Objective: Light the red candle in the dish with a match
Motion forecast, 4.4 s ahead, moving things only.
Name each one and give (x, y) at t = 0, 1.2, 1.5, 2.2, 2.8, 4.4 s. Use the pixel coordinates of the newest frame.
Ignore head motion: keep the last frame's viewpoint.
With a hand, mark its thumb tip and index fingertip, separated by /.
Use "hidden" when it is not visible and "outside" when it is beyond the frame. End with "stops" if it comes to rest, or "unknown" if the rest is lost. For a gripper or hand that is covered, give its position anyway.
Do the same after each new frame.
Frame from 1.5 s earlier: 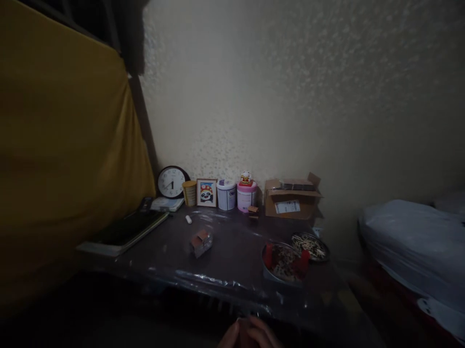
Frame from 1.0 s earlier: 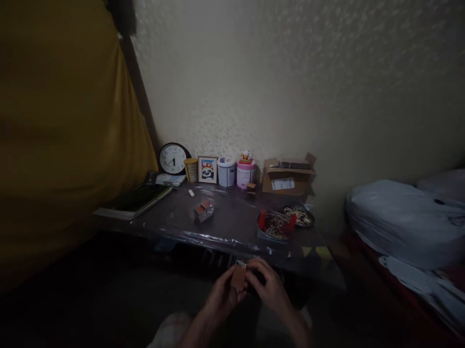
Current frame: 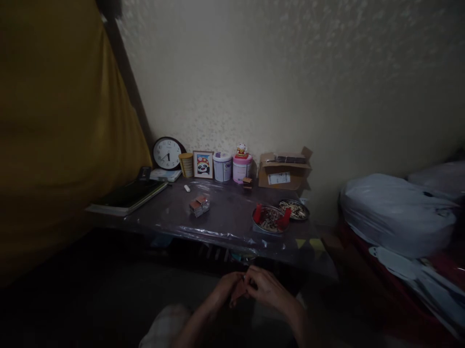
small brown matchbox: (238, 289) (233, 272) (233, 274) (238, 278) (232, 267) (241, 267)
left hand: (243, 273)/(250, 278) (234, 260)/(237, 259) (235, 260)/(235, 263) (240, 263)/(240, 269) (232, 257)/(236, 260) (236, 262)/(238, 259)
right hand: (250, 285)/(246, 288) (249, 264)/(246, 266) (248, 266)/(243, 269) (244, 269)/(241, 275) (248, 259)/(246, 256) (248, 263)/(246, 259)

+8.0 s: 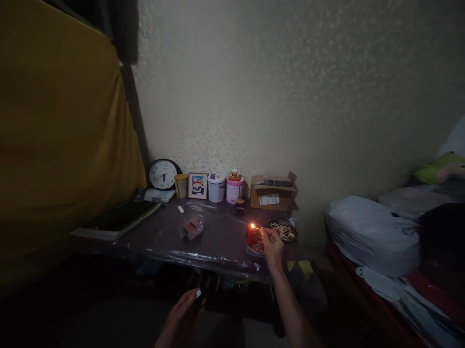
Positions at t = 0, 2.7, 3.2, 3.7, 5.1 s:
small brown matchbox: (199, 296) hidden hidden (228, 286) (232, 289)
wooden matchstick: (256, 228) (301, 240) hidden hidden hidden
right hand: (263, 230)/(261, 231) (303, 238)/(305, 242) (284, 221)/(285, 224) (257, 267)/(255, 275) (234, 295)/(233, 287)

